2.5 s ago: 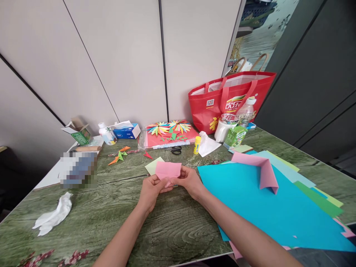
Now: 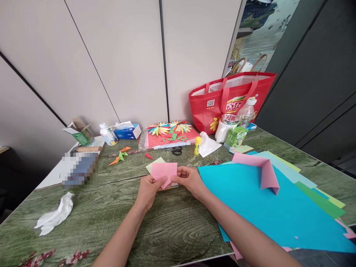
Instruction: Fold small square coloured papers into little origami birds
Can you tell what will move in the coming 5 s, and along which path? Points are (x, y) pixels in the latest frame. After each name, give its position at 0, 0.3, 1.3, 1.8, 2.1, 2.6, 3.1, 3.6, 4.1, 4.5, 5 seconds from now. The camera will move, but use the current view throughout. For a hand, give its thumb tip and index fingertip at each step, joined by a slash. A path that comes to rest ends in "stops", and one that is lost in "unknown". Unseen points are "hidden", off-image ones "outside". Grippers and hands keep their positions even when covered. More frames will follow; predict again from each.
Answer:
small pink origami paper: (165, 173) (165, 172) (165, 173) (171, 171) (172, 169) (173, 169) (167, 171) (166, 176) (170, 173) (171, 171) (172, 170)
left hand: (169, 179)/(169, 177) (170, 179)/(169, 179) (169, 179)/(168, 179) (174, 183)/(172, 176) (175, 183)/(174, 172) (170, 178)/(173, 173) (164, 175)/(165, 173) (160, 172)/(154, 166) (164, 175)/(165, 167) (168, 179)/(168, 168) (169, 179)/(168, 168)
right hand: (172, 180)/(172, 173) (170, 183)/(171, 173) (172, 183)/(170, 169) (172, 178)/(173, 173) (173, 175)/(174, 169) (176, 172)/(177, 170) (177, 174)/(173, 172) (171, 185)/(168, 180) (167, 190)/(168, 184) (172, 176)/(173, 175) (172, 177)/(175, 176)

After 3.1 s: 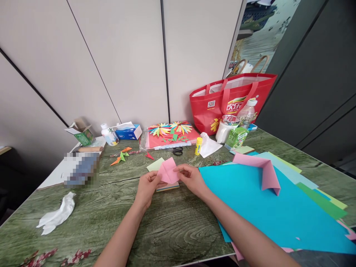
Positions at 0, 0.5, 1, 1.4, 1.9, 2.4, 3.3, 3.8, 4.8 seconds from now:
left hand: (165, 175)/(166, 173) (162, 172)/(155, 166) (166, 175)/(166, 168) (170, 179)/(169, 168) (170, 179)/(170, 168) (171, 179)/(171, 169) (172, 181)/(173, 170) (173, 182)/(173, 169) (173, 180)/(174, 173)
right hand: (178, 174)/(174, 172) (172, 185)/(169, 180) (169, 190)/(170, 184) (173, 176)/(175, 175) (173, 177)/(176, 176) (174, 176)/(177, 175) (172, 178)/(176, 177) (174, 176)/(176, 176) (173, 178)/(174, 174)

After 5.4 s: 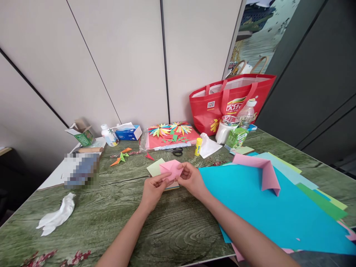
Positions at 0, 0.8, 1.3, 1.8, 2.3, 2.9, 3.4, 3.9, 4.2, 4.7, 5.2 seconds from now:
small pink origami paper: (172, 170) (167, 174) (165, 170) (166, 176) (167, 175) (164, 174) (169, 170) stops
left hand: (172, 181)/(172, 174) (161, 177)/(163, 167) (161, 172)/(151, 156) (160, 172)/(152, 161) (164, 174)/(159, 164) (159, 173)/(159, 170) (168, 178)/(167, 169) (171, 180)/(168, 170) (172, 181)/(168, 171) (169, 178)/(166, 173) (169, 178)/(167, 173)
right hand: (176, 179)/(179, 170) (179, 177)/(172, 172) (174, 177)/(170, 171) (174, 185)/(168, 180) (172, 186)/(168, 180) (170, 186)/(167, 182) (173, 176)/(176, 175) (173, 177)/(178, 173) (173, 177)/(179, 173) (174, 175)/(178, 168) (176, 176)/(180, 172)

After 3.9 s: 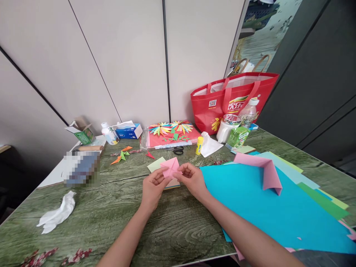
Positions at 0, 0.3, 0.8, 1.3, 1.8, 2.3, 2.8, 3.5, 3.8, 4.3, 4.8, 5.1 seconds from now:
small pink origami paper: (170, 168) (171, 168) (168, 166) (169, 167) (169, 168) (169, 169) (170, 169) (173, 173) (172, 174) (173, 174) (177, 173) (177, 174)
left hand: (173, 179)/(169, 169) (173, 180)/(169, 169) (170, 177)/(167, 172) (170, 177)/(168, 171) (172, 179)/(169, 173) (171, 179)/(169, 172) (170, 183)/(170, 170) (170, 177)/(166, 176) (171, 178)/(167, 178) (172, 180)/(168, 179) (170, 174)/(171, 180) (177, 180)/(174, 184)
right hand: (174, 176)/(179, 172) (174, 176)/(180, 172) (176, 174)/(179, 167) (177, 174)/(181, 171) (175, 178)/(175, 173) (176, 175)/(177, 171) (175, 177)/(172, 175) (176, 177)/(173, 170) (175, 178)/(172, 173) (176, 178)/(173, 172) (176, 175)/(177, 172) (176, 175)/(177, 172)

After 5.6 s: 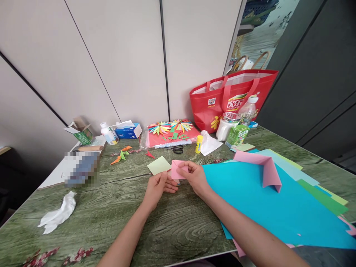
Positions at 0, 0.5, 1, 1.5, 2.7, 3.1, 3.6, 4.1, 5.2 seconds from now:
small pink origami paper: (178, 170) (178, 171) (174, 177) (174, 177) (176, 174) (178, 174) (177, 189) (177, 190) (171, 173)
left hand: (170, 173)/(173, 181) (174, 179)/(175, 185) (169, 174)/(169, 173) (168, 176)/(167, 177) (171, 175)/(171, 175) (174, 176)/(172, 178) (175, 182)/(175, 185) (176, 183)/(173, 186) (170, 175)/(166, 166)
right hand: (178, 170)/(180, 167) (177, 170)/(179, 169) (174, 178)/(174, 174) (173, 179)/(173, 175) (176, 175)/(174, 172) (176, 175)/(177, 167) (173, 179)/(172, 176) (178, 179)/(172, 173) (175, 176)/(173, 171)

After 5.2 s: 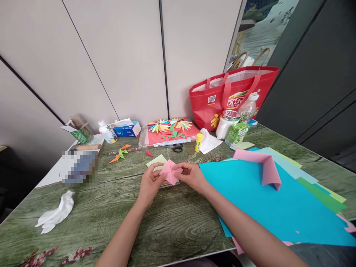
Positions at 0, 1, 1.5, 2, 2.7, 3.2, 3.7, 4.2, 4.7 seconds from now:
left hand: (169, 174)/(165, 165) (165, 170)/(166, 167) (171, 176)/(171, 166) (172, 176)/(175, 169) (170, 175)/(167, 167) (168, 174)/(167, 171) stops
right hand: (175, 175)/(173, 170) (173, 181)/(167, 180) (174, 175)/(170, 174) (173, 176)/(169, 175) (173, 174)/(169, 169) stops

